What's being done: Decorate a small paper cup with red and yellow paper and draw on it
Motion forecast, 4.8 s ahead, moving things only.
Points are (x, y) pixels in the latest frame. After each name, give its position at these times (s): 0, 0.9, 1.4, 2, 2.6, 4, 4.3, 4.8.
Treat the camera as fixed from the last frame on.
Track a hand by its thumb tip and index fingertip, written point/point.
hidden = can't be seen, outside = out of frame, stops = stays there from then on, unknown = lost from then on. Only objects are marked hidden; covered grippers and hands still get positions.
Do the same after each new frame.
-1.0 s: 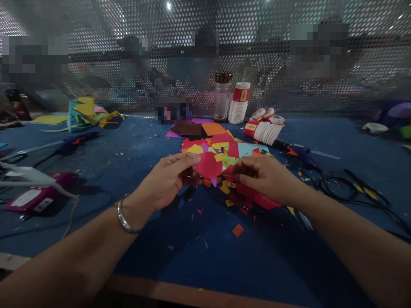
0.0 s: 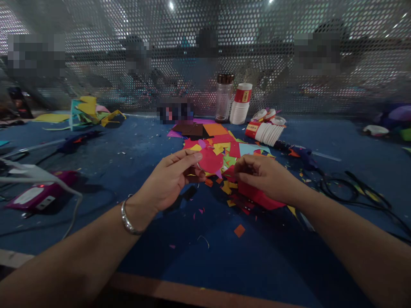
small yellow paper strip: hidden hidden hidden hidden (227, 177) (231, 173) (239, 160) (238, 163)
right hand: (236, 176)/(234, 176) (235, 185)/(233, 187) (235, 185)/(233, 187) (237, 186)/(236, 188) (233, 180)/(229, 178) (232, 170)/(234, 177) (234, 164)/(235, 168) (231, 173)/(237, 172)

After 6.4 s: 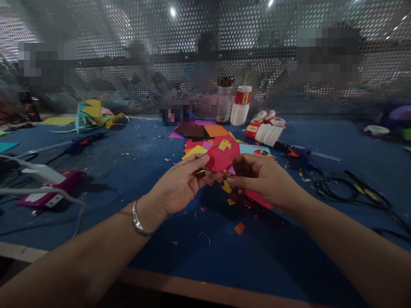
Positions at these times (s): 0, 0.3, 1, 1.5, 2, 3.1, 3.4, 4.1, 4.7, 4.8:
red paper circle: (222, 157) (219, 157) (219, 156) (215, 156) (216, 156) (221, 163) (222, 166) (222, 168) (208, 160) (207, 163)
small yellow paper strip: (224, 145) (222, 144) (222, 143) (218, 143) (219, 143) (220, 147) hidden hidden (206, 146) (201, 150)
small yellow paper strip: (227, 175) (225, 173) (226, 172) (225, 170) hidden (235, 163) (234, 168) (234, 170) (218, 149) (214, 150)
left hand: (209, 156)/(211, 160) (206, 156)/(210, 157) (206, 157)/(210, 155) (203, 156)/(207, 155) (205, 157)/(209, 155) (221, 162)/(213, 160) (221, 166)/(215, 163) (221, 166)/(214, 166) (210, 165)/(203, 161) (211, 167)/(204, 160)
right hand: (224, 183)/(228, 173) (224, 180)/(229, 172) (224, 177)/(230, 168) (230, 175)/(229, 169) (222, 177)/(234, 175) (229, 167)/(238, 169) (227, 172)/(240, 172) (229, 173)/(241, 173) (243, 173)/(247, 178) (244, 187)/(250, 193)

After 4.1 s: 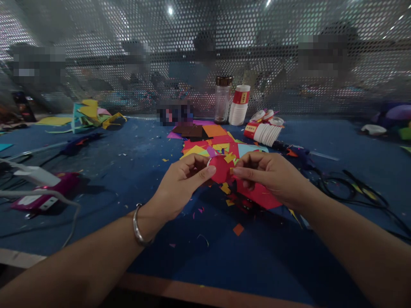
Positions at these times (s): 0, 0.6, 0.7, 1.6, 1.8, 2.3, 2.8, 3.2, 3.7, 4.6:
red paper circle: (220, 169) (206, 161) (205, 164) (208, 164) (211, 166) (221, 173) (225, 177) (226, 177) (225, 178) (208, 175)
small yellow paper strip: hidden (204, 146) (199, 150) (200, 153) (204, 154) (215, 159) (218, 164) (219, 163) (218, 164) hidden
small yellow paper strip: (232, 171) (216, 150) (212, 150) (215, 153) (219, 155) (229, 161) (233, 166) (234, 166) (233, 166) (223, 177)
left hand: (219, 168)/(212, 167) (208, 166)/(201, 162) (209, 168)/(202, 161) (216, 171)/(200, 159) (218, 171)/(204, 161) (226, 176)/(218, 167) (229, 180)/(223, 170) (231, 182)/(224, 173) (230, 180)/(222, 171) (212, 171)/(212, 167)
right hand: (227, 174)/(239, 174) (241, 174)/(245, 179) (242, 188)/(249, 194) (257, 197)/(267, 197) (253, 185)/(256, 182) (241, 167)/(250, 178) (244, 167)/(256, 181) (243, 166)/(252, 179) (242, 165)/(257, 180) (241, 190)/(252, 194)

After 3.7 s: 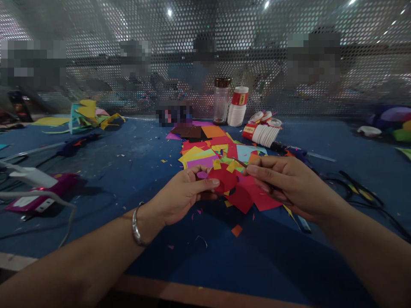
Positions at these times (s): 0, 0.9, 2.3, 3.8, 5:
red paper circle: (223, 179) (206, 176) (232, 188) (231, 188) (229, 183)
small yellow paper strip: (216, 165) hidden (244, 203) (240, 204) (236, 196)
small yellow paper strip: (231, 168) (221, 178) (229, 208) (225, 207) (220, 196)
left hand: (228, 181)/(220, 172) (211, 173)/(210, 168) (231, 184)/(226, 171) (229, 182)/(225, 169) (231, 180)/(217, 182)
right hand: (240, 166)/(255, 181) (240, 191)/(250, 195) (239, 165)/(250, 181) (240, 171)/(250, 189) unknown

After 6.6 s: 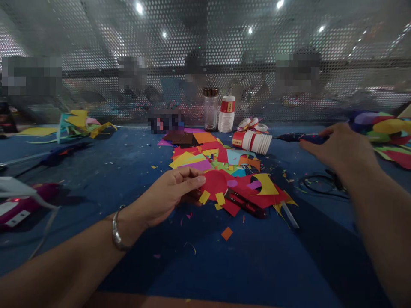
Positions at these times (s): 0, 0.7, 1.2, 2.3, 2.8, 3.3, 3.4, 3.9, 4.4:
red paper circle: (214, 184) (208, 175) (206, 174) (206, 174) (207, 175) (206, 174) (207, 175) (211, 181) (212, 182)
small yellow paper strip: (220, 198) (215, 186) (213, 183) (214, 184) (214, 185) (213, 185) (214, 186) (218, 192) (219, 193)
small yellow paper strip: (204, 198) (201, 188) (199, 184) (201, 185) (201, 185) (198, 185) (200, 186) (204, 191) (205, 191)
blue hot glue gun: (311, 139) (253, 145) (250, 147) (249, 148) (249, 147) (251, 144) (250, 145) (242, 150) (243, 150)
left hand: (212, 179)/(202, 184) (206, 172)/(198, 177) (205, 168)/(196, 176) (205, 169)/(196, 177) (206, 169)/(196, 177) (205, 169)/(197, 178) (206, 171)/(198, 178) (210, 179)/(203, 184) (210, 181)/(204, 185)
right hand: (302, 142)/(318, 138) (255, 161)/(265, 145) (254, 165)/(263, 150) (259, 162)/(263, 152) (258, 160)/(263, 152) (258, 156)/(266, 149) (258, 157)/(266, 150) (254, 163)/(259, 156) (255, 164)/(258, 157)

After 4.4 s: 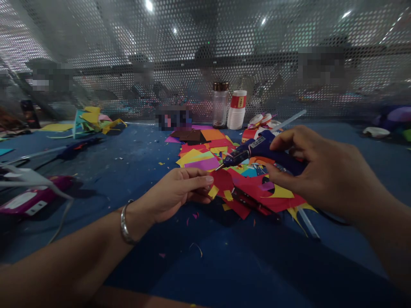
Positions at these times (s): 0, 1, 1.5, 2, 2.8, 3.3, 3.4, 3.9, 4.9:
red paper circle: (222, 182) (216, 166) (212, 161) (213, 163) (208, 160) (208, 160) (207, 159) stops
small yellow paper strip: (229, 195) (226, 182) (222, 176) (223, 177) (218, 170) (218, 170) (217, 169) stops
small yellow paper strip: (213, 192) (207, 182) (202, 177) (204, 179) (202, 172) stops
small yellow paper strip: hidden hidden hidden (222, 194) (222, 194) (219, 195) (219, 195) (214, 197) (225, 197)
blue hot glue gun: (261, 148) (329, 137) (318, 148) (308, 159) (299, 165) stops
left hand: (220, 181)/(213, 185) (212, 171)/(204, 174) (200, 165)/(200, 167) (203, 166)/(202, 168) (200, 162)/(199, 163) (199, 162)/(198, 162) (198, 161)/(196, 162) (196, 160)/(193, 162) (197, 160)/(192, 163)
right hand: (271, 165)/(275, 157) (328, 137)/(342, 142) unknown

